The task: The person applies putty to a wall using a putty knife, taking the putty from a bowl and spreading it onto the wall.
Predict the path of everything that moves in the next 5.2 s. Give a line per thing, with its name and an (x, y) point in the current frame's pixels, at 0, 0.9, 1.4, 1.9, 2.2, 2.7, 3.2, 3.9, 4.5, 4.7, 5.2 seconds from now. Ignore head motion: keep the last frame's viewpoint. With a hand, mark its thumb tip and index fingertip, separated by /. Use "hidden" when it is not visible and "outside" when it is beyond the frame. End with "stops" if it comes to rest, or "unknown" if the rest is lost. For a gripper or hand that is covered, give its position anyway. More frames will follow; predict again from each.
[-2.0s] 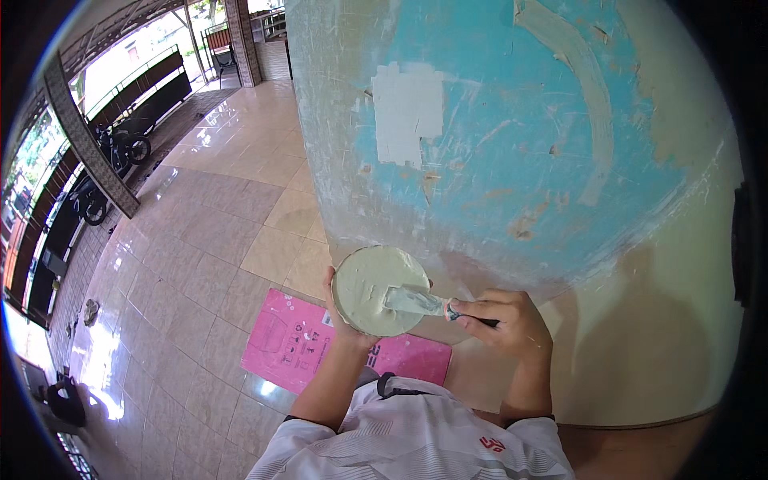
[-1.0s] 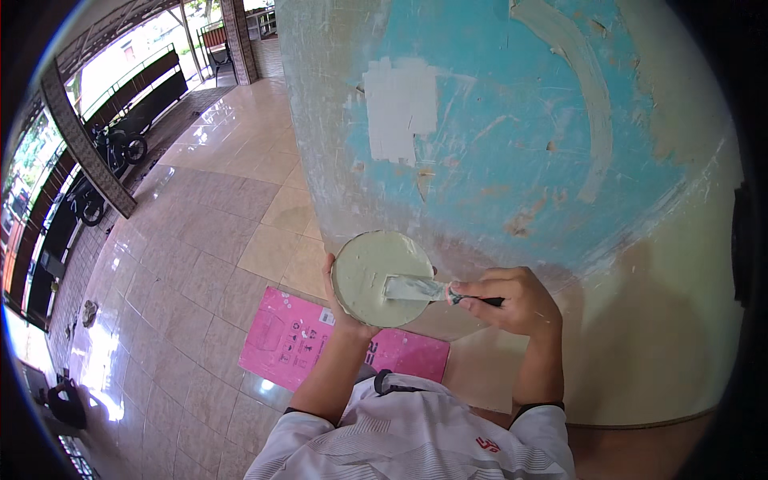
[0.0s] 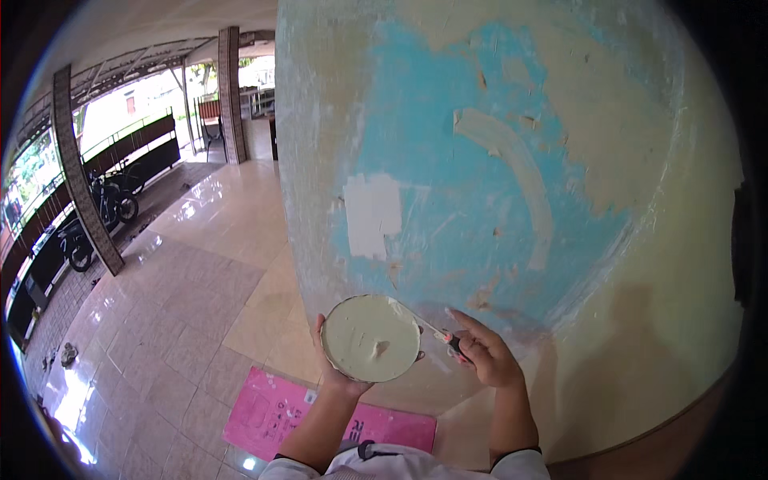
round bowl of pale green putty: (371, 338) (297, 271) (287, 273) (272, 276) (268, 276) (269, 277) (273, 281) (271, 286) (271, 286) (271, 288) (261, 289)
putty knife with black and red handle: (437, 332) (375, 171) (423, 91) (355, 46) (365, 27) (361, 41) (366, 53) (360, 41) (365, 8) (361, 67) (360, 68)
left hand: (317, 316)/(364, 300) (243, 248)/(302, 229) (238, 244)/(293, 229) (224, 254)/(274, 235) (220, 259)/(265, 238) (224, 259)/(267, 241) (228, 262)/(269, 245) (226, 270)/(264, 252) (228, 270)/(267, 254) (227, 272)/(267, 255) (217, 274)/(258, 254)
right hand: (460, 344)/(444, 320) (386, 222)/(389, 167) (415, 142)/(434, 94) (344, 91)/(356, 52) (352, 63)/(363, 27) (346, 82)/(361, 42) (353, 88)/(367, 50) (344, 84)/(361, 47) (352, 52)/(363, 21) (351, 101)/(362, 68) (349, 99)/(361, 65)

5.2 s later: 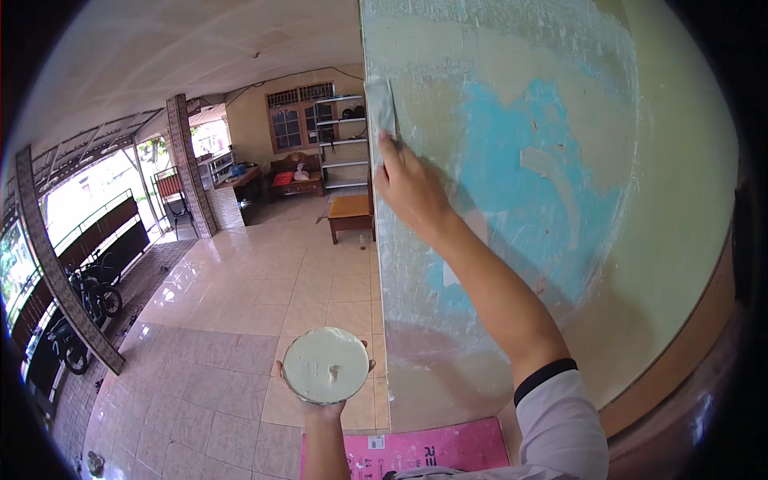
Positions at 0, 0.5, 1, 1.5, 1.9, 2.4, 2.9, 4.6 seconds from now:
round bowl of pale green putty: (325, 365) (327, 364) (327, 366) (325, 371) (343, 371) (359, 373) (353, 373) (371, 374)
putty knife with black and red handle: (384, 127) (393, 137) (387, 119) (388, 118) (403, 335) (434, 368) stops
left hand: (272, 364)/(310, 332) (272, 362)/(313, 332) (273, 364)/(313, 334) (272, 369)/(312, 339) (284, 365)/(326, 335) (306, 360)/(353, 338) (301, 363)/(349, 339) (314, 363)/(360, 341)
right hand: (378, 160)/(384, 124) (386, 170)/(389, 138) (380, 155)/(384, 121) (385, 158)/(386, 124) (439, 341)/(415, 326) (464, 375)/(444, 364) (466, 371)/(450, 363) (465, 365)/(447, 359)

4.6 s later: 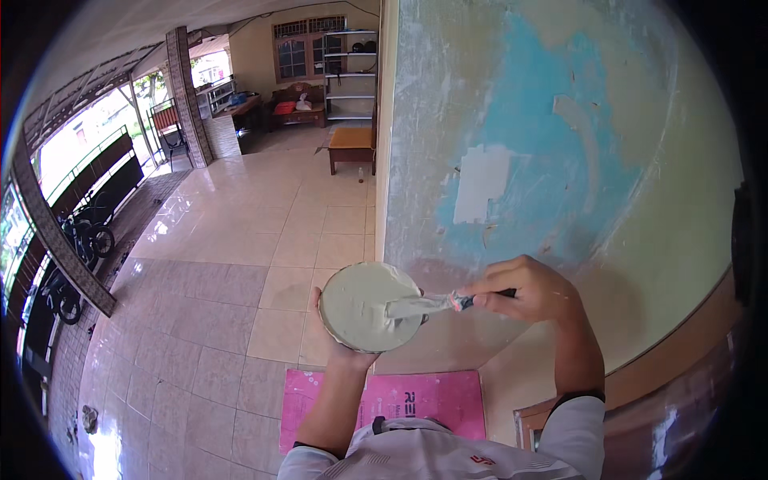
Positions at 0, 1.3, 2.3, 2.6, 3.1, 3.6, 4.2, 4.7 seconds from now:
round bowl of pale green putty: (371, 307) (381, 305) (382, 299) (378, 297) (367, 296) (360, 296) stops
putty knife with black and red handle: (446, 302) (442, 284) (459, 258) (455, 221) (457, 42) (440, 30) (437, 21) (435, 16)
left hand: (312, 292)/(362, 270) (319, 287)/(372, 266) (317, 282)/(368, 258) (316, 278)/(371, 253) (307, 281)/(367, 253) (295, 286)/(347, 255) stops
right hand: (476, 305)/(458, 296) (479, 274)/(463, 276) (490, 267)/(478, 255) (479, 246)/(482, 216) (448, 97)/(458, 49) (431, 76)/(449, 35) (431, 69)/(444, 27) (427, 65)/(441, 25)

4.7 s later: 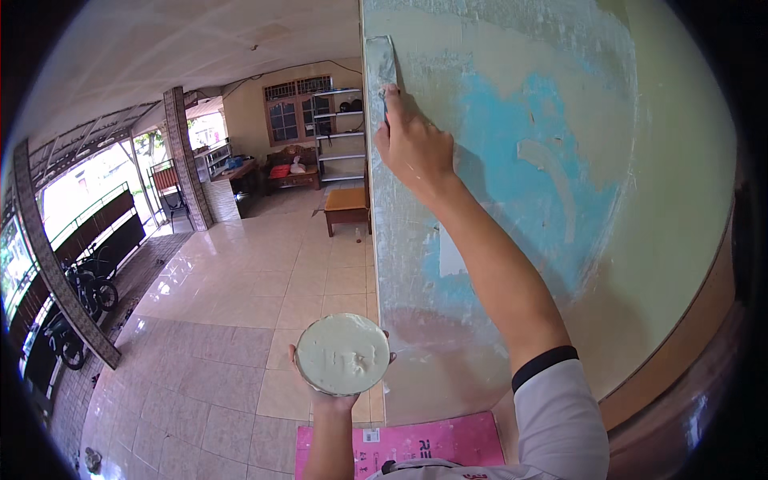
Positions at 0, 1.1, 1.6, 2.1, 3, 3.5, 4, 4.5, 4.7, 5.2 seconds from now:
putty knife with black and red handle: (388, 84) (390, 125) (399, 137) (391, 140) (393, 119) (392, 122) (388, 124) (395, 128) (399, 136) (394, 128)
left hand: (286, 348)/(328, 320) (283, 351)/(329, 323) (284, 354)/(329, 324) (284, 357)/(324, 329) (279, 355)/(322, 327) (279, 356)/(319, 330) (278, 354)/(318, 328) stops
right hand: (386, 133)/(394, 92) (388, 164)/(395, 125) (396, 172)/(402, 132) (394, 175)/(396, 139) (393, 156)/(399, 121) (390, 163)/(395, 125) (388, 163)/(394, 129) (393, 163)/(400, 125) (397, 177)/(402, 139) (394, 168)/(399, 133)

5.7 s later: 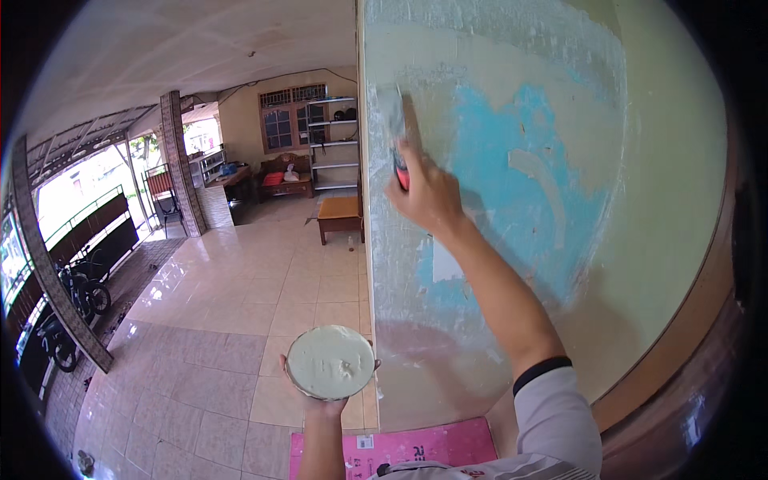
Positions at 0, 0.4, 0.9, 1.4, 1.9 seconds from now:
putty knife with black and red handle: (396, 136) (395, 175) (389, 167) (399, 176) (405, 171)
right hand: (394, 180)/(400, 142) (391, 204)/(396, 170) (386, 198)/(392, 160) (397, 206)/(402, 170) (401, 203)/(408, 168)

